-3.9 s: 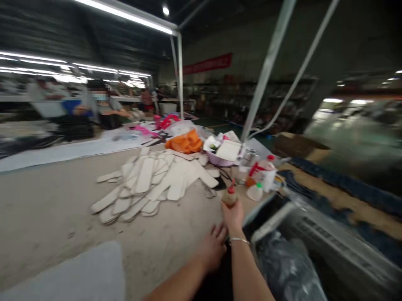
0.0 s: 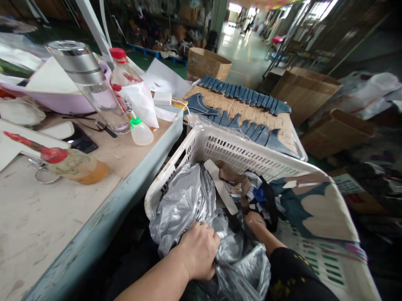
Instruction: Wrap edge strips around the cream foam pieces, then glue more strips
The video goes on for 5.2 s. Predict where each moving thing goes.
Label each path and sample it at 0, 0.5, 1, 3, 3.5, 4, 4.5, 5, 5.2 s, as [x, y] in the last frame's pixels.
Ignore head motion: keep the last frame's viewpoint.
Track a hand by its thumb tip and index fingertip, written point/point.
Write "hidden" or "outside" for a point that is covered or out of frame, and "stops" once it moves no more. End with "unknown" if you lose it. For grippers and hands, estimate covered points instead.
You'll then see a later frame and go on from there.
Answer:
gray plastic bag: [204, 226] [192, 208] [203, 216] [205, 240] [176, 199] stops
left hand: [218, 268]/[214, 246] [215, 245]/[211, 242] [218, 267]/[216, 248] [215, 285]/[216, 251] unknown

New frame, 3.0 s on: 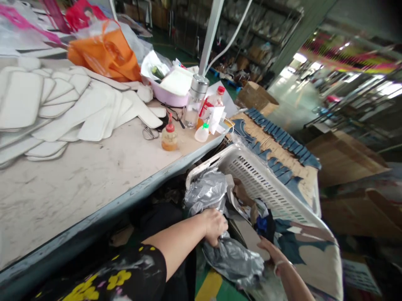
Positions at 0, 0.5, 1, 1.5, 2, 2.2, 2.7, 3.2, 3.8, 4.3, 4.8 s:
gray plastic bag: [217, 222] [206, 185] stops
stack of beige oblong panels: hidden hidden [94, 211] [85, 159] [76, 162] [72, 160] [67, 164] stops
left hand: [219, 248]/[224, 231] outside/[269, 286] [73, 196]/[109, 168] [93, 164]/[83, 149] [75, 168]/[72, 160] [69, 162]/[70, 157] outside unknown

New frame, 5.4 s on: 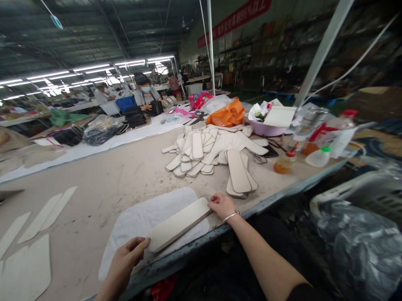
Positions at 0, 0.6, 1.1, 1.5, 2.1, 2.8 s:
left hand: [150, 238]/[147, 248] [154, 238]/[152, 247] [154, 238]/[152, 244] [150, 254]/[155, 243] [150, 253]/[157, 246] [150, 254]/[157, 246]

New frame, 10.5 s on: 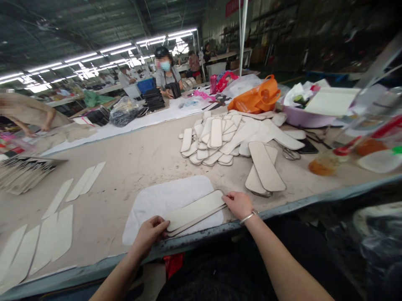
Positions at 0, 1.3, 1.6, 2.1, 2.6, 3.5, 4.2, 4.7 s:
left hand: [170, 220]/[164, 228] [162, 238]/[171, 230] [162, 238]/[170, 229] [162, 237]/[170, 229] [162, 238]/[170, 230] [163, 237]/[170, 230] [163, 237]/[170, 230] [217, 240]/[207, 209]
right hand: [223, 196]/[225, 202] [222, 198]/[225, 202] [222, 197]/[225, 202] [223, 197]/[225, 202] [223, 197]/[225, 203] [224, 197]/[233, 196] [203, 221]/[208, 197] [209, 216]/[211, 198]

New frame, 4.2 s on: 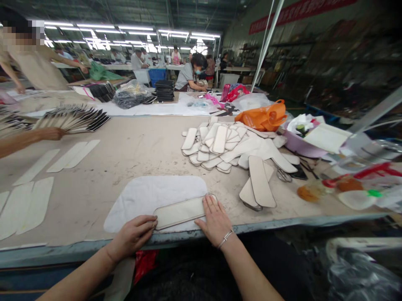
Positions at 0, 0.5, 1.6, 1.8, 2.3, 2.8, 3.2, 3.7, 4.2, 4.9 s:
beige dark-edged oblong panel: [185, 213] [185, 213] [185, 212] [184, 211] [199, 204] [199, 208] [191, 210] [188, 212] [189, 211] [187, 214]
cream foam strip: [185, 212] [183, 211] [186, 211] [184, 209] [200, 202] [199, 206] [191, 208] [188, 210] [189, 210] [188, 214]
left hand: [152, 228]/[160, 222] [207, 241]/[202, 210] [160, 242]/[162, 217] [155, 229]/[156, 209] [169, 205]/[163, 194] [174, 210]/[177, 199] [168, 210]/[170, 207] [166, 209]/[169, 209] [168, 209]/[167, 205] [168, 206]/[168, 208]
right hand: [196, 220]/[204, 199] [201, 217]/[205, 200] [212, 204]/[219, 189] [213, 201]/[213, 196] [228, 199]/[228, 198] [229, 199]/[229, 197] [221, 199]/[221, 199] [218, 199]/[219, 201] [217, 202]/[215, 194] [209, 203]/[209, 204]

